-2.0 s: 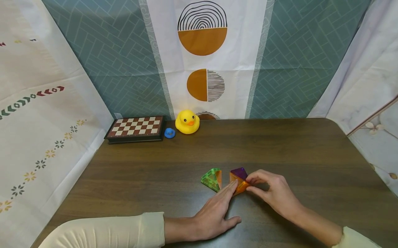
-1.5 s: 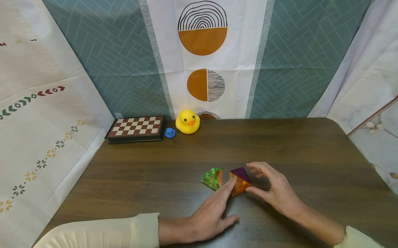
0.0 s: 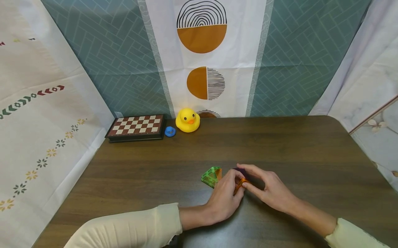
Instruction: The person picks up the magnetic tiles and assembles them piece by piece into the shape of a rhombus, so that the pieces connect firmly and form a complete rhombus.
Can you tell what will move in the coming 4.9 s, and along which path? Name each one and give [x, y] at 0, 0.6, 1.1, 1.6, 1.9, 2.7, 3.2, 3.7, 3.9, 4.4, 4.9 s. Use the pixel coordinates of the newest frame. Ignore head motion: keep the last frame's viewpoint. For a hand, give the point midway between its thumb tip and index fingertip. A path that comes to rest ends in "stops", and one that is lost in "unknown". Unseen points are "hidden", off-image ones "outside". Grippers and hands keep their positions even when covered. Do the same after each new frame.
left hand: [243, 183] [243, 182] [242, 183] [242, 183] [241, 184] [238, 184] [235, 184] [221, 170] [216, 167] [212, 173] [212, 176]

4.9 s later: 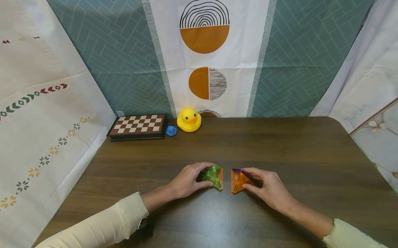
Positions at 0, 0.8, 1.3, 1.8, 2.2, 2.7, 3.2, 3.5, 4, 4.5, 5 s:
orange and purple magnetic tile pyramid: [240, 180] [237, 181] [236, 181] [236, 181] [235, 181] [235, 181] [235, 181] [235, 181] [235, 182] [234, 181] [232, 181]
right hand: [240, 179] [237, 179] [236, 180] [235, 180] [235, 180] [235, 179] [236, 180] [235, 180] [235, 179] [233, 178] [231, 178]

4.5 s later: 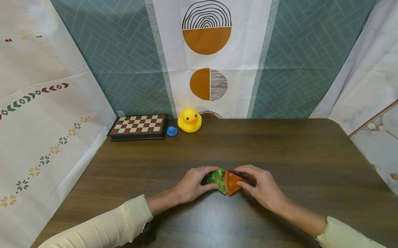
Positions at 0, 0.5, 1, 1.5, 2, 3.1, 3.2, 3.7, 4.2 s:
right hand: [234, 179] [232, 179] [230, 178] [228, 178] [228, 180] [227, 180] [227, 180] [224, 181] [224, 181]

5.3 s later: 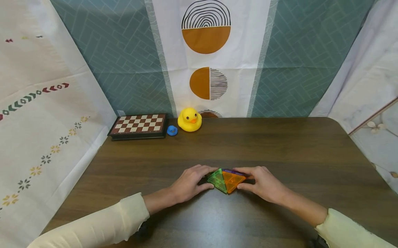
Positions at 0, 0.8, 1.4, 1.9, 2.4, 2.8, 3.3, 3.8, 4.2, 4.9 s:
right hand: [233, 178] [234, 178] [237, 178] [239, 178] [242, 178] [242, 179] [239, 178] stops

